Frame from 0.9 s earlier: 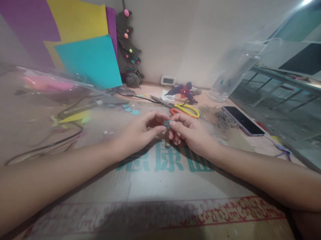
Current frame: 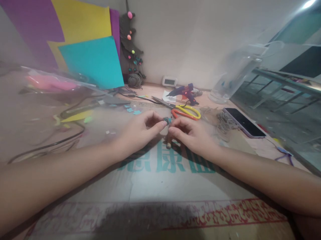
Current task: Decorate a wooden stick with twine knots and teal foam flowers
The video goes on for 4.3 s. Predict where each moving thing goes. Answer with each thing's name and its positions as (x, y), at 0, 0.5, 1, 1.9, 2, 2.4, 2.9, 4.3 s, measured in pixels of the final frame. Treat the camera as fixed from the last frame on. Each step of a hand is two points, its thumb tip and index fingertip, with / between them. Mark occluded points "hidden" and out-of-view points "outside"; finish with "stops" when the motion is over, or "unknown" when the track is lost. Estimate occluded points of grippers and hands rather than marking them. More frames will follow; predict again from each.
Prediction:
right hand: (168, 128)/(172, 134) (170, 122)/(170, 125) (169, 122)/(173, 127) (175, 117)/(179, 117) (176, 116)/(180, 117) (176, 122)/(180, 120) (174, 123)/(177, 120) (170, 121)/(174, 125)

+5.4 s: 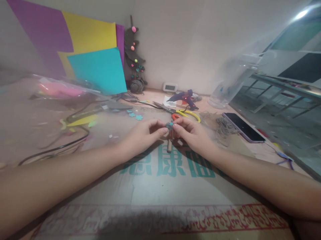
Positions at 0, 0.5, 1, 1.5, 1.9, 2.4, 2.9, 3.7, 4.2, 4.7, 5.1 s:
left hand: (168, 129)/(168, 134) (167, 129)/(164, 133) (168, 130)/(167, 132) (167, 127)/(164, 132) (167, 128)/(163, 132) (166, 128)/(163, 133) (167, 129)/(164, 133) (166, 127)/(163, 131) stops
right hand: (171, 125)/(173, 129) (174, 121)/(172, 127) (171, 123)/(173, 129) (176, 119)/(173, 121) (174, 122)/(178, 125) (174, 121)/(173, 124) (173, 122)/(174, 130) (177, 118)/(173, 129) (168, 133)/(168, 137) (178, 127)/(177, 129) (201, 107)/(196, 108)

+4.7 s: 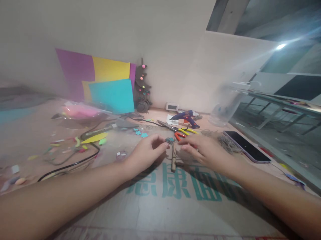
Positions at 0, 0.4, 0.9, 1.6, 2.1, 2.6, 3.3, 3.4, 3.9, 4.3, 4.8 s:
blue hot glue gun: (185, 117) (185, 117) (185, 116) (201, 113) (203, 147) (202, 152) stops
right hand: (180, 146)/(180, 148) (201, 126)/(197, 127) (188, 124)/(190, 121) (193, 117)/(194, 124) (193, 150)/(192, 151) (190, 155)/(195, 155) stops

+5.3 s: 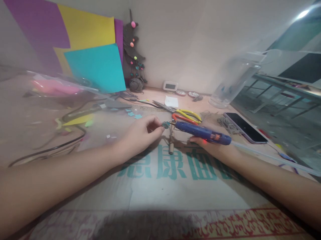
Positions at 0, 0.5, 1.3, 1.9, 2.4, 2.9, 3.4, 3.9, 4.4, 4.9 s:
teal foam flower on twine: (166, 125) (165, 123) (165, 123) (165, 123) (164, 122) (165, 124) (167, 125) (167, 124) (161, 117) (164, 120)
blue hot glue gun: (203, 133) (203, 132) (202, 134) (201, 133) (209, 126) (210, 100) (183, 95) stops
left hand: (162, 129)/(160, 132) (162, 128)/(160, 131) (163, 127)/(160, 130) (162, 127)/(160, 130) (163, 126)/(158, 128) (165, 127)/(161, 131) (164, 128)/(161, 131) (164, 127)/(161, 131) (161, 120)/(158, 125) (162, 124)/(160, 127)
right hand: (188, 134)/(195, 137) (190, 134)/(195, 136) (188, 135)/(195, 137) (188, 136)/(195, 137) (196, 128)/(197, 131) (201, 106)/(202, 105) (183, 97)/(185, 100) (189, 101)/(190, 102) (165, 130)/(174, 124) (173, 128)/(171, 131)

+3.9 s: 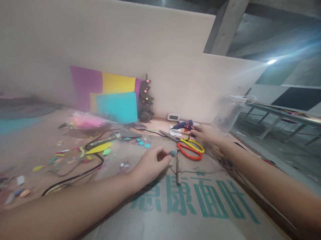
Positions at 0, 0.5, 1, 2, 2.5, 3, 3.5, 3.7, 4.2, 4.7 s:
teal foam flower on twine: (173, 153) (168, 147) (171, 150) (174, 155) (171, 149) (171, 150) (173, 152) (174, 153) (173, 152) (175, 158)
left hand: (171, 157)/(168, 160) (168, 150)/(165, 154) (169, 154)/(167, 157) (172, 159)/(170, 163) (169, 153)/(166, 155) (170, 154)/(167, 157) (172, 156)/(169, 160) (173, 158)/(170, 160) (173, 154)/(169, 158) (175, 159)/(172, 164)
right hand: (190, 131)/(192, 132) (172, 160)/(179, 154) (178, 158)/(177, 160) (178, 158)/(179, 160) (172, 163)/(178, 152) (179, 155)/(178, 157) (177, 156)/(181, 166) (176, 155)/(179, 164) (179, 156)/(179, 157) (177, 158)/(180, 162)

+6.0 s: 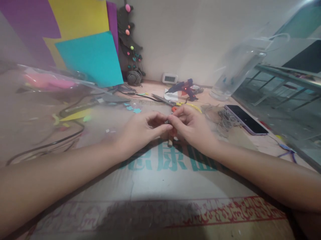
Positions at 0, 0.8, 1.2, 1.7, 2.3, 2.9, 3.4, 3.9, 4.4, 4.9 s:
left hand: (172, 126)/(171, 127) (168, 121)/(171, 126) (167, 118)/(166, 123) (167, 118)/(167, 123) (167, 118)/(167, 123) (168, 123)/(170, 125) (168, 122)/(168, 127) (168, 121)/(168, 127) stops
right hand: (166, 117)/(174, 120) (171, 113)/(174, 117) (173, 121)/(171, 118) (174, 121)/(170, 124) (173, 122)/(170, 125) (171, 118)/(173, 127) (171, 118)/(174, 127) (171, 123)/(174, 121) (172, 121)/(173, 124) (170, 121)/(171, 123)

